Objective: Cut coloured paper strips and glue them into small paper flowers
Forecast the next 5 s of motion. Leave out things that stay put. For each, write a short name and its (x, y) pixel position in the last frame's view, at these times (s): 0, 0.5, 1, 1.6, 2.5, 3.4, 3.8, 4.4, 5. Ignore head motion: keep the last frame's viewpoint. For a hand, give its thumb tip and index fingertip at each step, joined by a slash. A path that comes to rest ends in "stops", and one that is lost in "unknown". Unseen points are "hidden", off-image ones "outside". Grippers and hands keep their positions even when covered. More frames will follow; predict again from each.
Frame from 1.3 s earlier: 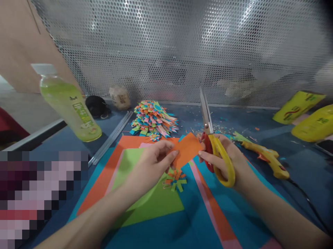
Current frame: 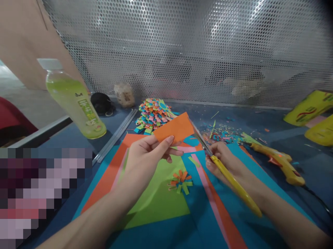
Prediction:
left hand: (174, 138)/(172, 146) (175, 139)/(172, 145) (174, 138)/(171, 144) (174, 139)/(167, 151) (174, 138)/(171, 148) (175, 140)/(171, 149) (177, 142)/(175, 148) stops

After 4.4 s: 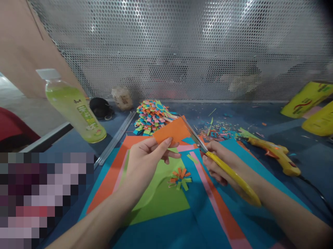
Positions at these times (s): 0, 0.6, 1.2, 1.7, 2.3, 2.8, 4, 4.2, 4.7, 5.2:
left hand: (172, 140)/(169, 149) (172, 140)/(171, 147) (173, 140)/(172, 147) (179, 143)/(175, 155) (176, 142)/(174, 151) (170, 139)/(168, 147) (171, 139)/(163, 151) stops

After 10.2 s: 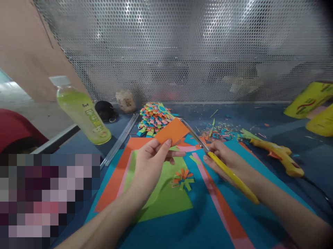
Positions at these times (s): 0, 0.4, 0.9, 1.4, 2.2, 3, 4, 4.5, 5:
yellow and red handled scissors: (211, 155) (210, 157) (210, 160) (216, 167) (214, 166) (218, 151) (215, 163) stops
small orange paper piece: (172, 133) (169, 132) (169, 133) (172, 133) (171, 134) (180, 139) (170, 131) stops
left hand: (173, 141)/(167, 152) (172, 138)/(168, 147) (172, 139)/(167, 148) (169, 143)/(173, 143) (174, 143)/(173, 148) (181, 147)/(181, 152) (172, 143)/(175, 146) (174, 145)/(178, 147) (175, 145)/(179, 147)
right hand: (201, 159)/(212, 158) (201, 158)/(211, 161) (200, 164)/(209, 162) (203, 169)/(211, 160) (202, 169)/(209, 163) (205, 150)/(211, 152) (202, 165)/(209, 161) stops

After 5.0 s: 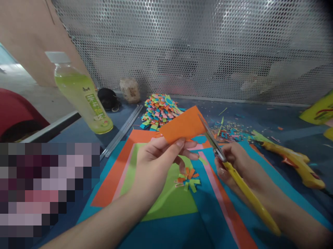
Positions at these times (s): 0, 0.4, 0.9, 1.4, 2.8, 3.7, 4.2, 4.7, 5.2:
small orange paper piece: (184, 125) (184, 126) (183, 126) (183, 126) (186, 129) (185, 130) (188, 132) (187, 134) (173, 126)
left hand: (185, 141)/(190, 143) (185, 141)/(189, 143) (185, 141)/(190, 143) (185, 141)/(190, 143) (187, 143)/(195, 149) (188, 142)/(192, 149) (192, 145)/(196, 154) (192, 145)/(196, 154) (180, 136)/(177, 148)
right hand: (212, 167)/(219, 163) (212, 166)/(219, 164) (212, 164)/(219, 163) (213, 165)/(221, 166) (212, 168)/(223, 165) (211, 167)/(224, 166) (210, 167)/(221, 165) (209, 167)/(224, 168) (209, 167)/(220, 166)

